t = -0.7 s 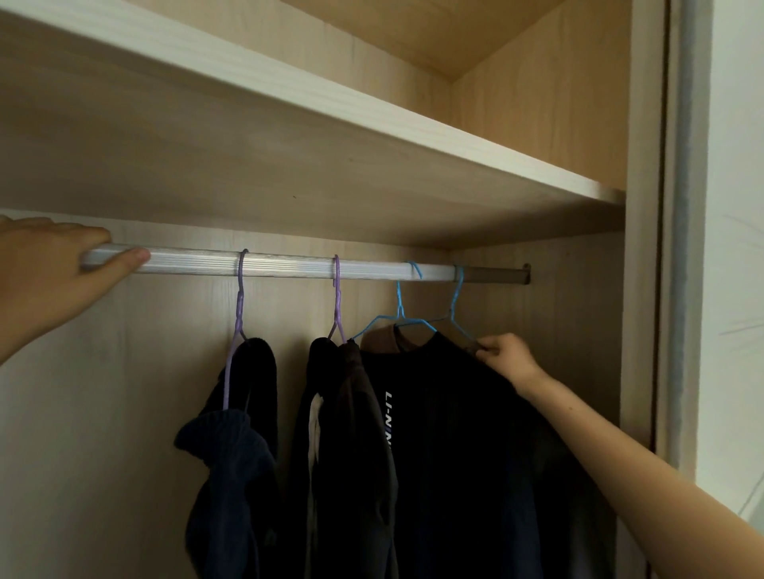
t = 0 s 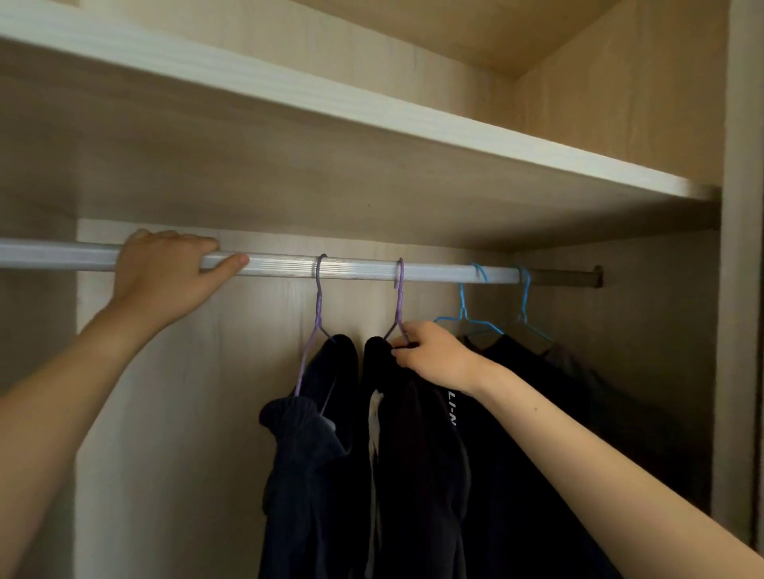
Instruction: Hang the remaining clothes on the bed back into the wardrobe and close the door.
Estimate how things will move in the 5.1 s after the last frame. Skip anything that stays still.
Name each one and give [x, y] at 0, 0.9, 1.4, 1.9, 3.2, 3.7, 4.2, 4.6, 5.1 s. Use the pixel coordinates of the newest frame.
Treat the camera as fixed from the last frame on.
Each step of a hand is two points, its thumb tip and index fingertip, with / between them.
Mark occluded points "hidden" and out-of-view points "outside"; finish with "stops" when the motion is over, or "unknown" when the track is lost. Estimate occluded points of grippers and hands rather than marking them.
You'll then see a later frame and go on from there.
navy trousers on purple hanger: [308, 460] [305, 477] outside stops
black garment on purple hanger: [415, 460] [390, 466] [426, 460] [437, 458] outside stops
left hand: [246, 257]/[205, 280] [241, 256]/[207, 278] [243, 258]/[204, 275] [245, 257]/[212, 271] outside/[143, 571] outside outside outside outside
right hand: [400, 357]/[405, 361] [277, 355]/[276, 345] [388, 355]/[396, 355] [397, 335]/[407, 315] outside outside outside outside outside

